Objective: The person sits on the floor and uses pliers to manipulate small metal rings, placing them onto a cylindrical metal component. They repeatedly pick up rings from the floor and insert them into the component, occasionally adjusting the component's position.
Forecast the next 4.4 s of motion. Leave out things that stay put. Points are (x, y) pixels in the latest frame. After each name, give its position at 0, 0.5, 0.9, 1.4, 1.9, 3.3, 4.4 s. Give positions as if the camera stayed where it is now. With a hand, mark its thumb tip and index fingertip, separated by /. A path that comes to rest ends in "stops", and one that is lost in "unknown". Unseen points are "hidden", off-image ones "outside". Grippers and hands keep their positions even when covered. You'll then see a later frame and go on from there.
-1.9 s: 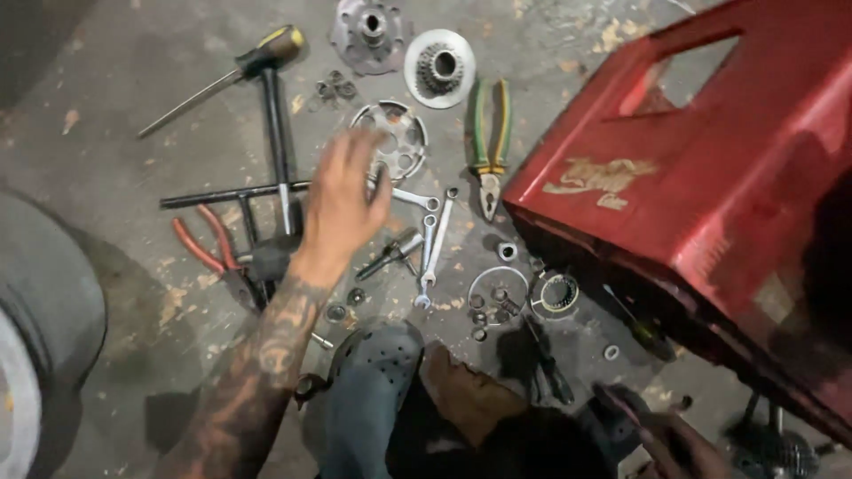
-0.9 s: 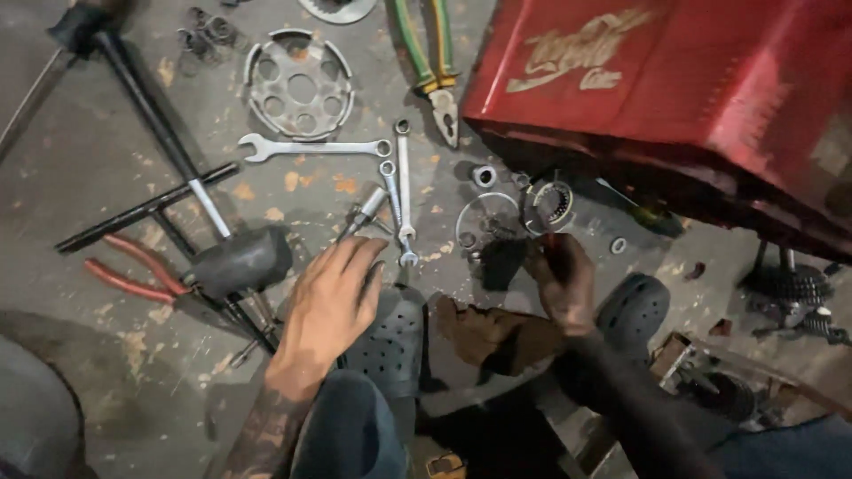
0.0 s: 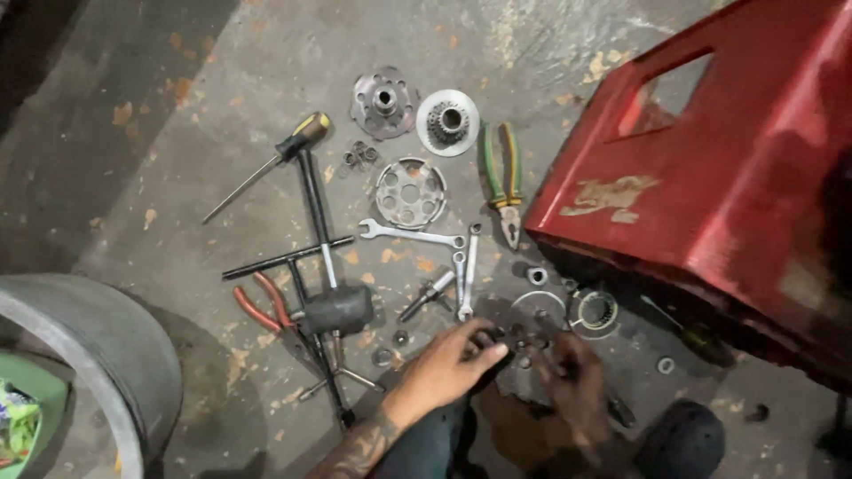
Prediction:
red-handled brush: (549, 357) (547, 417) hidden hidden hidden outside outside
small metal coil spring: (493, 338) (483, 383) hidden hidden hidden outside outside
left hand: (498, 357)/(493, 333) (485, 398)/(484, 356) unknown
right hand: (536, 364)/(549, 346) outside/(536, 418) unknown

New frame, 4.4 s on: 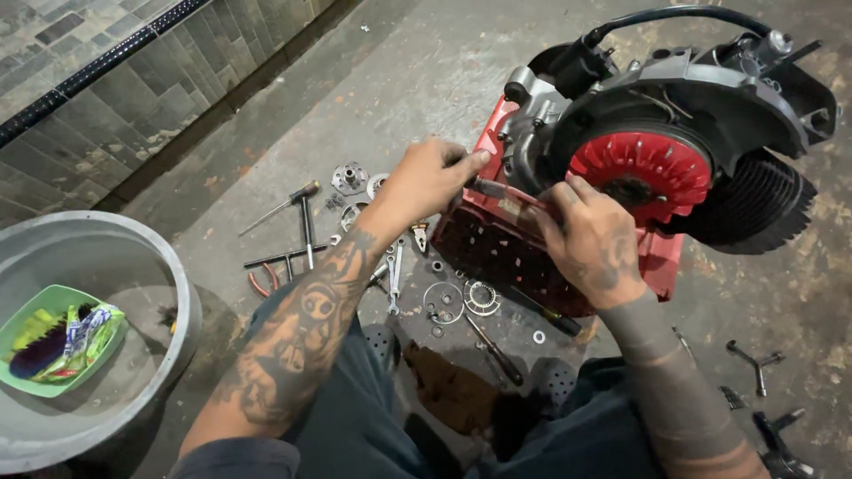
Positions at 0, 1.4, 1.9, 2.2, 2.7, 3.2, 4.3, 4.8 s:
red-handled brush: (516, 197) (539, 218) (539, 221) (539, 224) (543, 223) (539, 223) (532, 227) (533, 228)
small metal coil spring: (473, 181) (504, 199) (500, 202) (497, 205) (503, 197) (504, 195) (498, 202) (499, 208)
left hand: (479, 162)/(463, 189) (498, 202)/(496, 185) (493, 209)/(504, 194) (490, 205)/(500, 197) (493, 193)/(501, 191) (493, 201)/(505, 185) (491, 212)/(503, 197) (489, 220)/(506, 197)
right hand: (535, 208)/(549, 205) (560, 225)/(558, 222) (560, 232)/(563, 227) (555, 235)/(561, 231) (562, 231)/(560, 233) (563, 229)/(557, 230) (549, 245)/(552, 239) (547, 243)/(551, 258)

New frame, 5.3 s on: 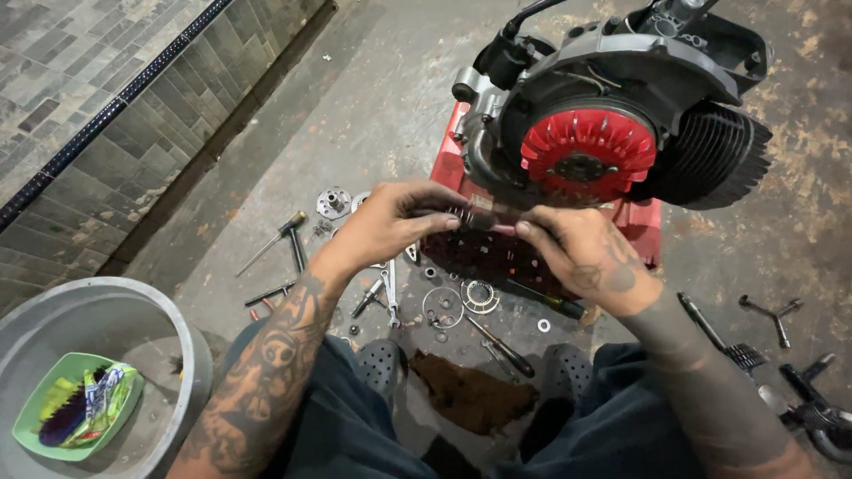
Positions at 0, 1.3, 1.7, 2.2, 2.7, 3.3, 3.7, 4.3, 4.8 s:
red-handled brush: (506, 228) (520, 207) (534, 202) (517, 207) (510, 224) (511, 225) (514, 217) (512, 226) (517, 225)
small metal coil spring: (462, 216) (456, 182) (439, 189) (460, 204) (460, 208) (460, 213) (466, 204) (467, 211) (458, 208)
left hand: (452, 226)/(460, 204) (449, 188)/(449, 165) (443, 206)/(430, 165) (458, 217)/(461, 192) (459, 224)/(464, 196) (460, 234)/(470, 197) (456, 216)/(465, 191) (458, 227)/(467, 205) (446, 220)/(454, 197)
right hand: (527, 230)/(526, 233) (535, 223)/(535, 207) (547, 215)/(548, 201) (538, 220)/(533, 205) (531, 231)/(516, 220) (526, 234)/(521, 218) (537, 230)/(533, 217) (531, 232)/(518, 221) (543, 236)/(544, 203)

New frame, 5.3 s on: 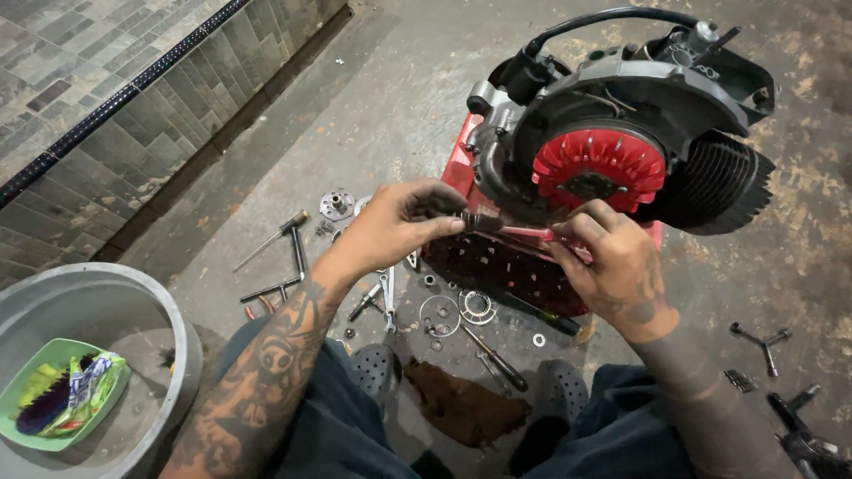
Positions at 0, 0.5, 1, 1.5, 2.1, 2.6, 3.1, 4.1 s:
red-handled brush: (524, 233) (522, 231) (515, 230) (514, 232) (512, 229) (515, 224) (513, 226) (526, 211)
small metal coil spring: (467, 220) (467, 217) (461, 207) (463, 217) (462, 214) (465, 211) (455, 217) (444, 204)
left hand: (455, 230)/(461, 204) (456, 226)/(463, 194) (455, 225)/(464, 188) (449, 217)/(458, 189) (450, 218)/(458, 193) (456, 208)/(461, 186) (450, 201)/(451, 212) (439, 218)/(440, 188)
right hand: (547, 246)/(557, 235) (543, 241)/(552, 234) (539, 240)/(544, 236) (532, 243)/(542, 232) (536, 240)/(542, 229) (537, 235)/(549, 220) (535, 233)/(540, 218) (556, 229)/(560, 226)

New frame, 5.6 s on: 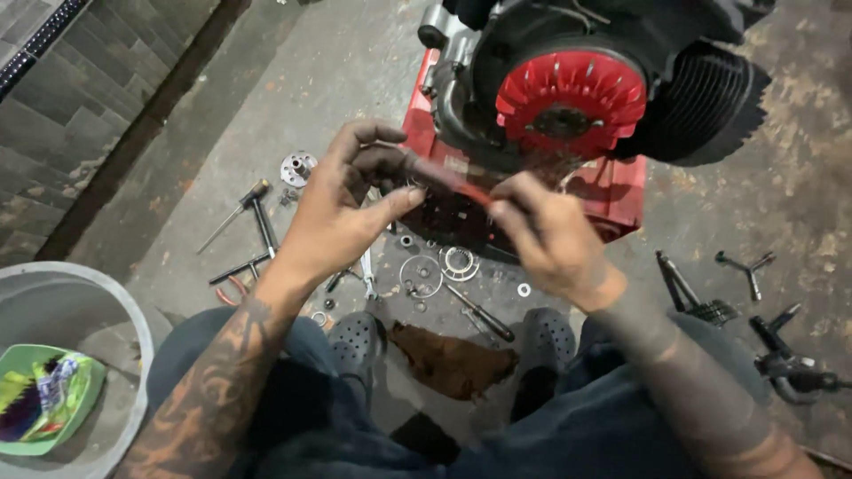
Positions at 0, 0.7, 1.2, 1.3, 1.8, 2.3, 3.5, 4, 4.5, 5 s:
red-handled brush: (461, 186) (467, 179) (443, 195) (454, 174) (465, 162) (454, 183) (456, 159) (454, 189) (461, 181) (449, 201)
small metal coil spring: (414, 178) (409, 174) (403, 165) (398, 165) (405, 177) (408, 178) (405, 172) (409, 185) (416, 189) (400, 188)
left hand: (414, 198)/(401, 136) (413, 203)/(390, 141) (391, 172)/(396, 147) (382, 165)/(387, 147) (385, 168)/(392, 165) (395, 172)/(398, 167) (384, 176)/(394, 175) (393, 180)/(399, 179) (408, 196)/(411, 164) (387, 182)/(396, 179)
right hand: (504, 198)/(502, 197) (505, 197)/(500, 190) (479, 209)/(476, 197) (484, 202)/(482, 190) (483, 189)/(485, 180) (481, 201)/(480, 190) (490, 211)/(481, 200) (479, 214)/(478, 202) (491, 200)/(491, 186) (487, 208)/(483, 198)

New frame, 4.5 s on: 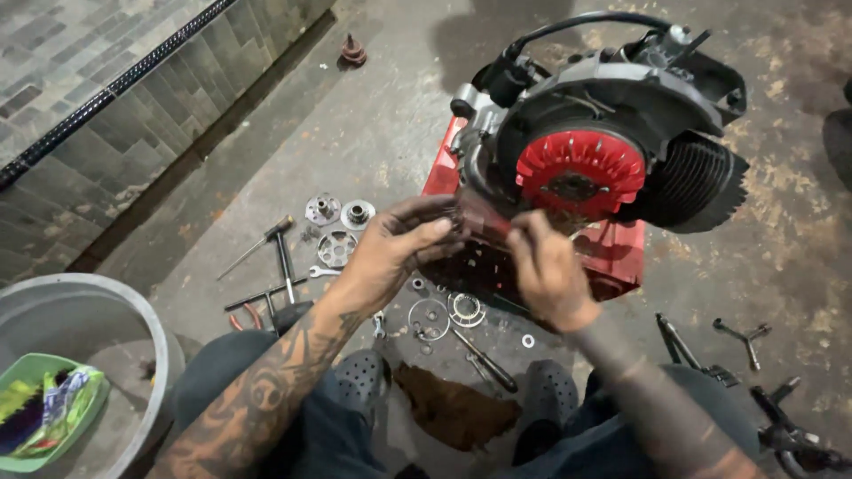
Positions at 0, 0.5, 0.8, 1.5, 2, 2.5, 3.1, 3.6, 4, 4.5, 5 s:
red-handled brush: (490, 220) (478, 236) (495, 202) (486, 226) (484, 232) (480, 236) (488, 212) (478, 218) (477, 227) (480, 221) (480, 218)
small metal coil spring: (455, 221) (441, 221) (447, 215) (442, 210) (446, 220) (438, 218) (446, 217) (441, 218) (432, 223) (434, 224) (426, 216)
left hand: (450, 226)/(452, 201) (431, 214)/(437, 213) (428, 211)/(438, 215) (442, 224)/(438, 220) (447, 232)/(441, 225) (443, 232)/(431, 204) (440, 232)/(444, 205) (441, 237)/(430, 209) (447, 240)/(433, 212) (447, 242)/(435, 212) (435, 232)/(425, 207)
right hand: (515, 237)/(515, 225) (512, 244)/(508, 235) (517, 233)/(511, 228) (507, 243)/(496, 242) (510, 245)/(504, 244) (505, 246)/(496, 241) (517, 235)/(508, 234) (502, 239)/(495, 240) (498, 245)/(490, 246) (499, 249)/(488, 251) (497, 245)/(485, 255)

